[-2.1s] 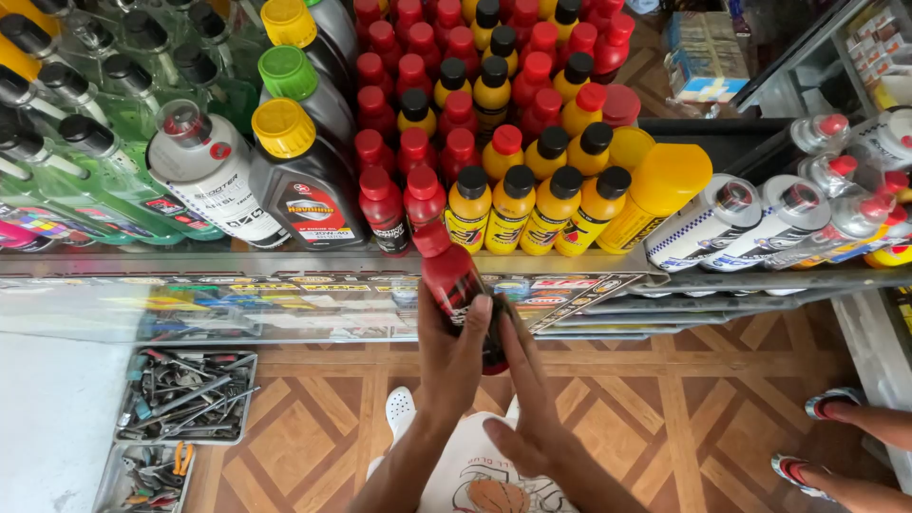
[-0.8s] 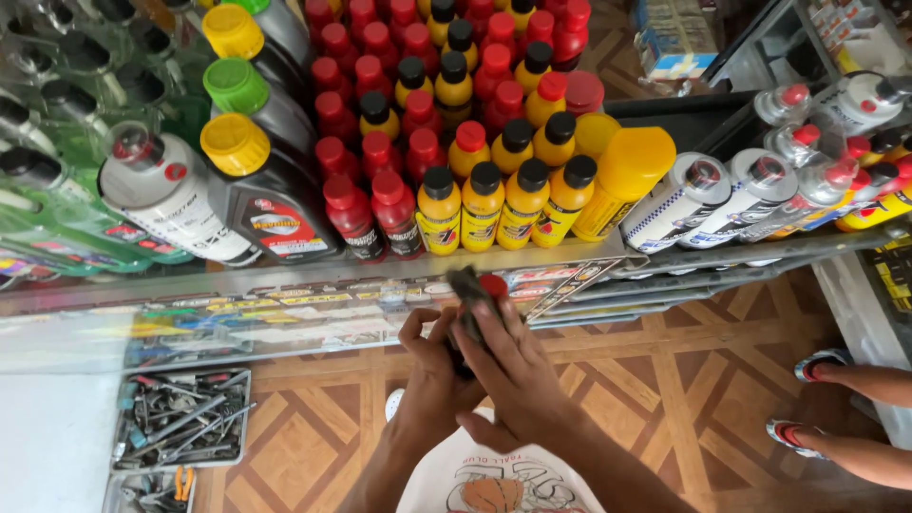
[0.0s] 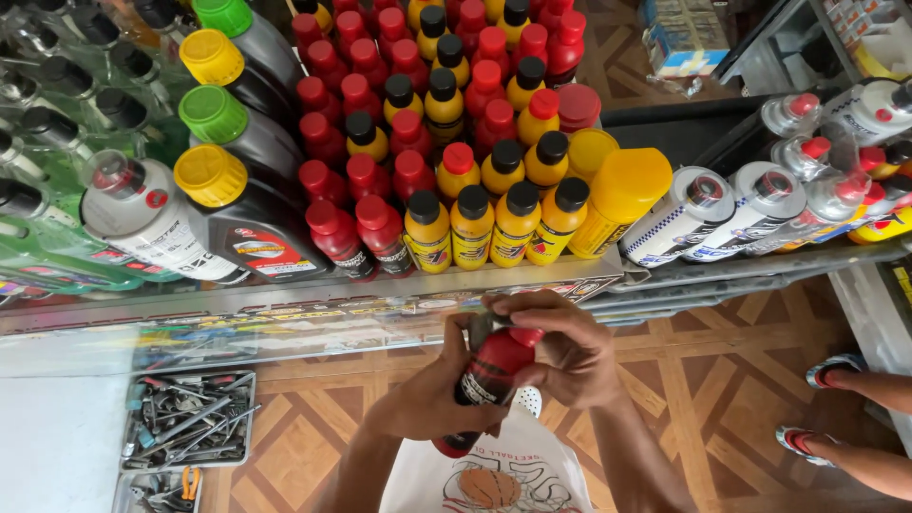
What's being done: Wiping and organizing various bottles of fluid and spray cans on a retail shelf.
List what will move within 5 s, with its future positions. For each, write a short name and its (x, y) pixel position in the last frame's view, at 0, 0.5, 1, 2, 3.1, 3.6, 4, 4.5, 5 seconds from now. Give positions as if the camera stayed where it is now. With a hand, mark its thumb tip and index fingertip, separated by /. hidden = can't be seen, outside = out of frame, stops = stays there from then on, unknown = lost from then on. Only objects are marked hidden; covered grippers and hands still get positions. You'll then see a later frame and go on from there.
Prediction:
red bottle with black label: (487, 382) (526, 256) (518, 25) (459, 113) (426, 135) stops
dark wiping cloth: (484, 322) (660, 200) outside (482, 86) (465, 74) (579, 160) (752, 291) (703, 424) (584, 406)
yellow bottle with black cap: (443, 103) (443, 103) (443, 103) (443, 103) (451, 97) (536, 186) (646, 300) (614, 438) (538, 371)
left hand: (498, 415)/(485, 327) (544, 319)/(517, 225) (541, 52)/outside (418, 71)/(423, 22) unknown
right hand: (520, 387)/(517, 319) (620, 231)/(610, 157) outside (474, 108)/(463, 90) (458, 90)/(444, 61) unknown

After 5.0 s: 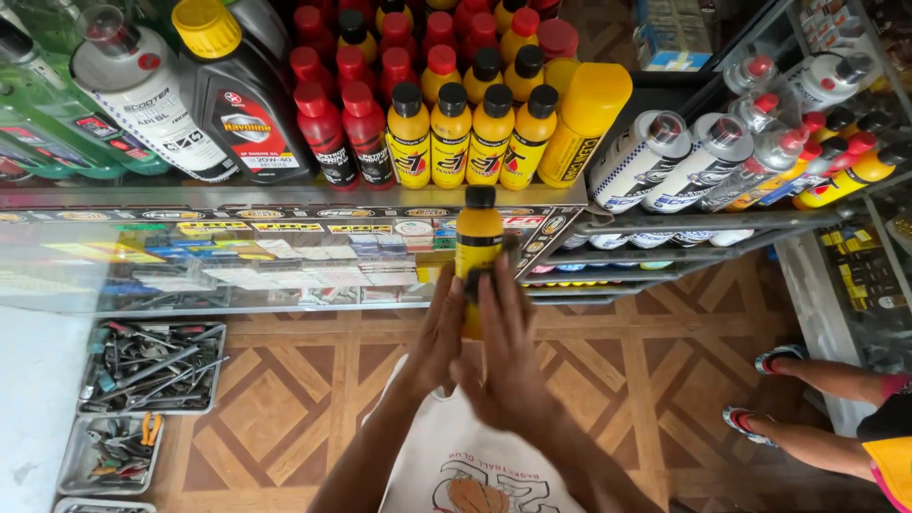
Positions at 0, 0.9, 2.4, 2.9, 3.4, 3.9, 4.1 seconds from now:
dark wiping cloth: (506, 259) (448, 212) (348, 246) (390, 247) (453, 240) (503, 251) (522, 205)
yellow bottle with black cap: (477, 256) (404, 224) (307, 253) (365, 243) (427, 210) (470, 211) (512, 221)
left hand: (454, 281)/(469, 259) (395, 263)/(428, 247) (318, 278)/(350, 246) (368, 263)/(389, 242) (423, 235)/(417, 207) (461, 231)/(457, 212) (486, 237)/(497, 226)
right hand: (453, 355)/(478, 280) (390, 310)/(413, 236) (308, 346)/(323, 262) (363, 335)/(388, 253) (426, 334)/(445, 248) (479, 338)/(488, 257) (504, 292)/(518, 207)

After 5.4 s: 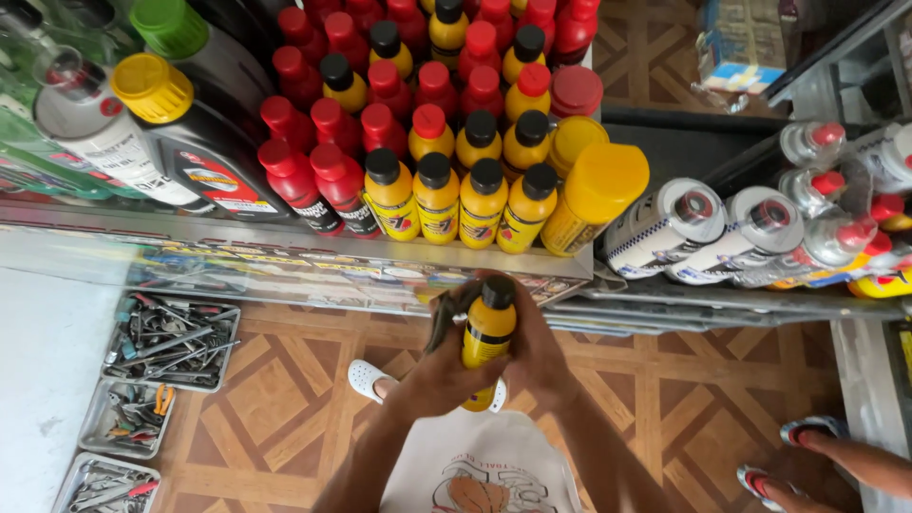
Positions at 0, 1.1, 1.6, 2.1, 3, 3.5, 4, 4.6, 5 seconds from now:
dark wiping cloth: (449, 313) (576, 271) outside outside (434, 4) outside (458, 94) (491, 274) (460, 314)
yellow bottle with black cap: (486, 339) (483, 317) (487, 67) outside (429, 54) stops
yellow bottle with black cap: (447, 24) (447, 24) hidden hidden (426, 29) (428, 2) (443, 93) (465, 221) (440, 245)
left hand: (502, 363)/(479, 317) (480, 356)/(473, 276) (456, 104)/outside outside (229, 358)/(228, 362) (366, 341)/(326, 322) (366, 203)/(337, 105) (439, 262)/(456, 213) (418, 277)/(428, 235)
right hand: (513, 384)/(485, 272) (546, 288)/(539, 227) (529, 8)/outside outside (433, 22)/outside outside unknown

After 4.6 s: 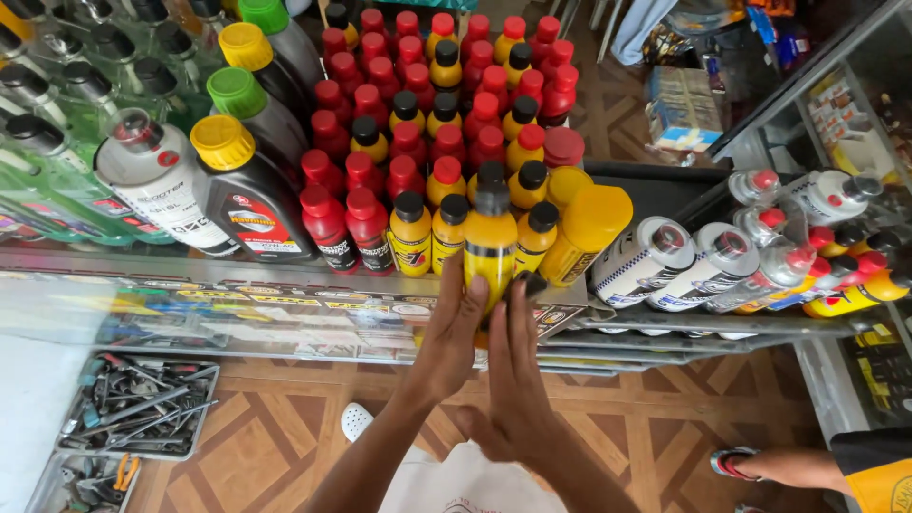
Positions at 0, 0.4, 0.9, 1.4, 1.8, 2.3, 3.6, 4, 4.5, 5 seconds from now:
dark wiping cloth: (524, 289) (495, 329) (503, 319) (526, 295) (510, 342) (509, 349) (510, 317) (489, 301) (485, 285) (490, 300)
yellow bottle with black cap: (489, 249) (463, 274) (480, 294) (493, 318) (481, 316) (462, 321) (478, 345) (470, 336) (485, 345) (466, 370)
left hand: (478, 282)/(484, 242) (455, 299)/(454, 265) (486, 310)/(496, 293) (488, 317)/(494, 291) (484, 324)/(486, 302) (493, 321)/(480, 304) (498, 363)/(454, 303) (491, 359)/(450, 310) (501, 378)/(473, 326) (485, 390)/(461, 345)
right hand: (460, 394)/(499, 303) (467, 433)/(486, 342) (484, 414)/(502, 317) (497, 397)/(512, 305) (503, 436)/(505, 339) (515, 440)/(505, 340) (510, 364)/(518, 308) (475, 358)/(486, 290) (489, 390)/(500, 306) (482, 356)/(496, 312)

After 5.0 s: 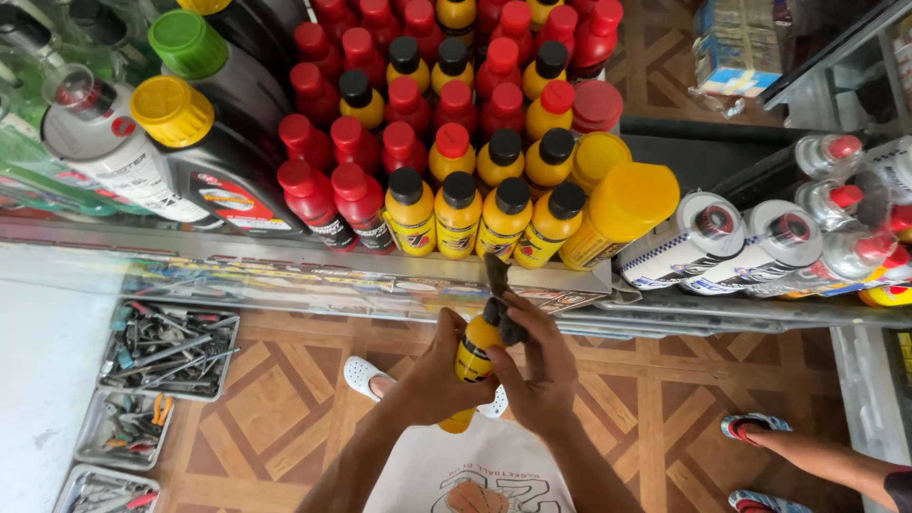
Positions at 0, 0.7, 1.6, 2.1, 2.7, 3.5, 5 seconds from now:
dark wiping cloth: (502, 296) (477, 350) (454, 338) (489, 326) (497, 339) (510, 360) (679, 157)
yellow bottle with black cap: (473, 363) (444, 321) (460, 391) (477, 370) (473, 358) (505, 418) (493, 182)
left hand: (491, 388)/(468, 338) (459, 327)/(450, 298) (466, 415)/(484, 367) (486, 405)/(481, 353) (491, 381)/(480, 336) (518, 436)/(530, 398) (509, 244)/(502, 153)
right hand: (490, 357)/(507, 311) (455, 404)/(466, 336) (468, 375)/(470, 323) (491, 383)/(502, 328) (481, 402)/(482, 360) (529, 393)/(535, 370) (632, 211)/(612, 104)

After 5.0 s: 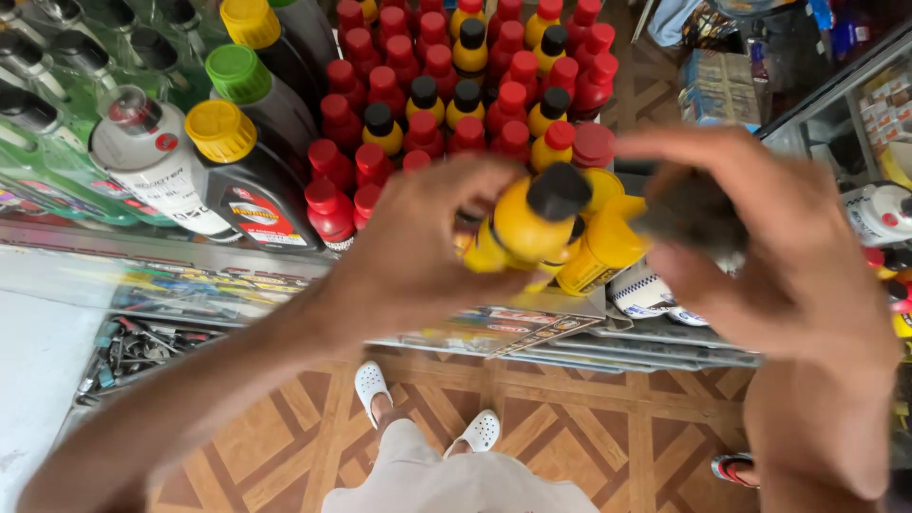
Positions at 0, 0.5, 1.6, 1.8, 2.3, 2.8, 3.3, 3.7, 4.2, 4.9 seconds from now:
dark wiping cloth: (693, 214) hidden (502, 63) (509, 27) outside outside (429, 283) (355, 361) (328, 404) (417, 362)
yellow bottle with black cap: (524, 225) outside (474, 73) (487, 78) stops
yellow bottle with black cap: (470, 47) (470, 47) (470, 47) (470, 47) (483, 34) outside (394, 212) (348, 309) (317, 346) (401, 369)
left hand: (536, 281)/(534, 201) outside outside (438, 18)/outside (449, 11)/outside outside (374, 228)/(379, 173) (320, 333)/(346, 285) (300, 361)/(324, 317) (388, 375)/(411, 340)
right hand: (649, 258)/(633, 164) outside (491, 79)/(484, 57) (496, 47)/(493, 37) (492, 34)/(511, 16) outside (382, 408)/(426, 288) (304, 468)/(345, 372) (285, 507)/(319, 406) (385, 453)/(416, 357)

